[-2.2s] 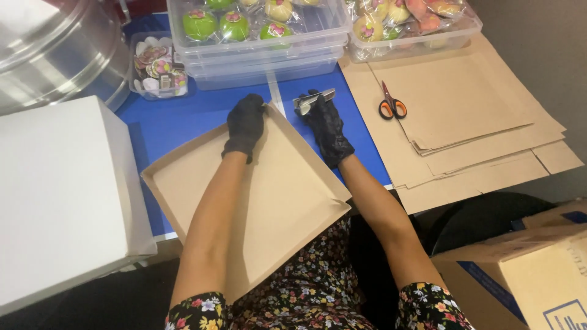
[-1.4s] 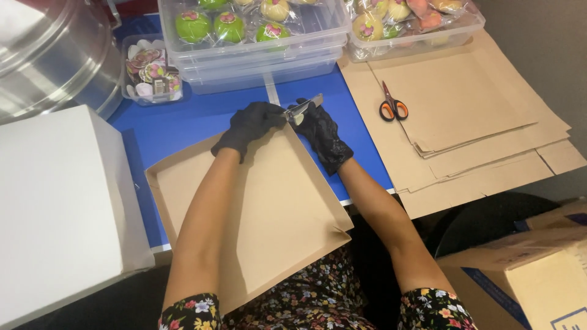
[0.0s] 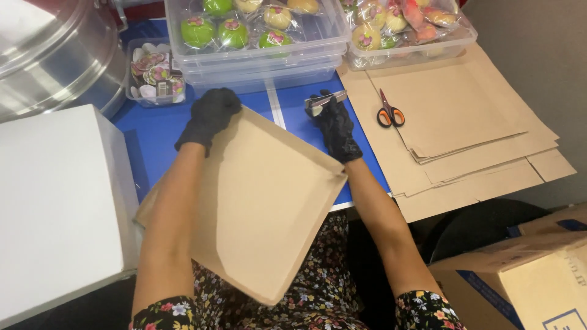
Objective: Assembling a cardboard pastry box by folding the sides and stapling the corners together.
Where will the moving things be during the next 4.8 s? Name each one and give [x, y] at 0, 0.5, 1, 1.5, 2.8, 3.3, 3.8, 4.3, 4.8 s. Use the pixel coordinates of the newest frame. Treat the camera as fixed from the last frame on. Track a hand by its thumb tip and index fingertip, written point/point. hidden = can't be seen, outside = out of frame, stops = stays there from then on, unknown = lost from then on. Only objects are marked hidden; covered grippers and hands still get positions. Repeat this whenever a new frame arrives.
brown cardboard box tray: [246, 202] [272, 202] [284, 215] [285, 207] [293, 193] [295, 193] [300, 191] stops
small metal stapler: [325, 102] [331, 99] [275, 148] [270, 144] [241, 164] [235, 165] [238, 168] [235, 169] [252, 206]
left hand: [239, 100]/[241, 101] [222, 121]/[221, 117] [227, 143]/[229, 136] [227, 137]/[224, 129] [218, 133]/[218, 125] [217, 136]/[214, 128] [216, 135]/[215, 128] [216, 131]/[217, 125] [217, 129]/[217, 125]
right hand: [332, 95]/[322, 91] [332, 93]/[321, 86] [279, 150]/[274, 142] [279, 145]/[271, 139] [254, 171]/[233, 142] [249, 172]/[223, 145] [251, 174]/[236, 146] [249, 180]/[231, 163] [267, 211]/[240, 205]

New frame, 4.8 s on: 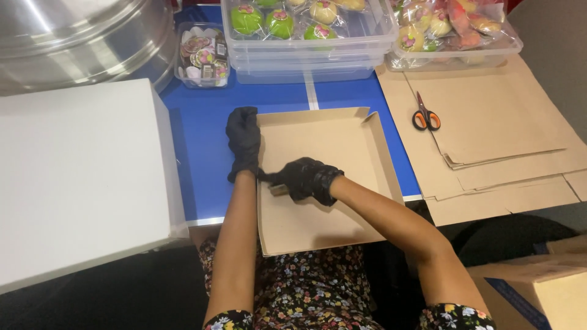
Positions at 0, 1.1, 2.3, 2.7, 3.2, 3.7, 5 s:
small metal stapler: [281, 190] [271, 145] [277, 99] [273, 99] [266, 102] [267, 100] [260, 111]
left hand: [251, 114]/[251, 109] [254, 118]/[252, 110] [253, 117]/[252, 109] [253, 116]/[253, 109] [258, 116]/[256, 110] [247, 106]/[248, 102] [264, 131]/[257, 100]
right hand: [295, 197]/[268, 188] [283, 155]/[264, 126] [267, 103]/[269, 98] [257, 112]/[260, 107] [252, 112]/[256, 110] [252, 109]/[258, 111] [253, 118]/[258, 121]

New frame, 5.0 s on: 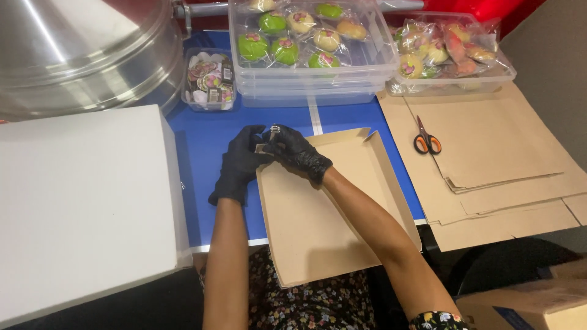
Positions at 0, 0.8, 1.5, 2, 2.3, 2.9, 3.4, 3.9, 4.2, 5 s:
brown cardboard box tray: [336, 205] [332, 212] [333, 208] [320, 210] [317, 208] [304, 212] [293, 215] [292, 218] stops
small metal stapler: [269, 140] [268, 141] [421, 117] [394, 138] [395, 135] [372, 137] [366, 138] [360, 134] [370, 119] [329, 139]
left hand: [271, 158]/[265, 127] [274, 158]/[266, 137] [266, 152]/[266, 131] [250, 154]/[257, 139] [247, 151]/[254, 137] [245, 153]/[252, 140] [325, 141]/[317, 141] [336, 146]/[320, 145] [331, 145]/[324, 141] [326, 146]/[322, 137]
right hand: [262, 148]/[267, 150] [264, 148]/[269, 148] [422, 110]/[410, 110] [390, 134]/[382, 129] [378, 133]/[382, 121] [355, 139]/[355, 134] [347, 144]/[347, 132] [339, 144]/[343, 131] [351, 124]/[351, 123] [328, 148]/[334, 136]

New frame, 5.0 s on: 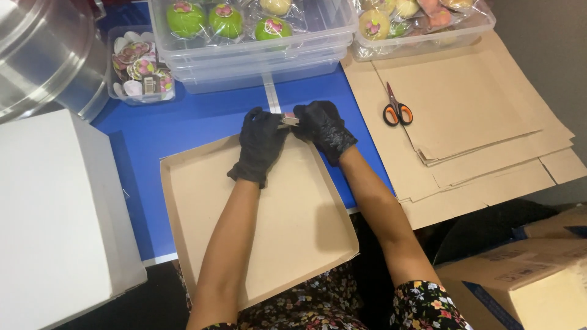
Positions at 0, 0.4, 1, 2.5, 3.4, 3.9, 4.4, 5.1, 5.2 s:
small metal stapler: [291, 121] [336, 97] [326, 100] [294, 119] [296, 118] [305, 117] [306, 116] [331, 100] [330, 99]
left hand: [289, 129]/[282, 119] [284, 130]/[282, 117] [284, 130]/[281, 119] [287, 128]/[282, 115] [300, 136]/[288, 95] [307, 131]/[296, 106] [306, 148]/[290, 99] [282, 133]/[290, 103] [267, 131]/[272, 106]
right hand: [291, 131]/[297, 117] [334, 86]/[320, 83] [322, 101]/[312, 86] [283, 132]/[292, 125] [284, 129]/[290, 126] [289, 128]/[296, 127] [291, 119]/[299, 109] [317, 97]/[327, 84] [315, 102]/[323, 90]

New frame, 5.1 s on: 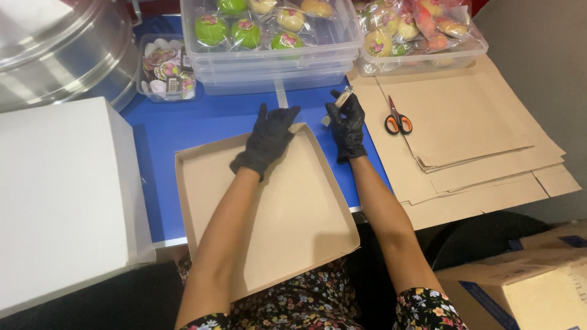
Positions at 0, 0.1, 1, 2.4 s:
brown cardboard box tray: [266, 207] [267, 209] [276, 204] [282, 174]
left hand: [290, 135]/[300, 107] [277, 132]/[283, 110] [187, 179]/[166, 160] [188, 189]/[187, 147]
right hand: [325, 102]/[334, 90] [323, 105]/[331, 96] [325, 119]/[324, 99] [354, 123]/[357, 84]

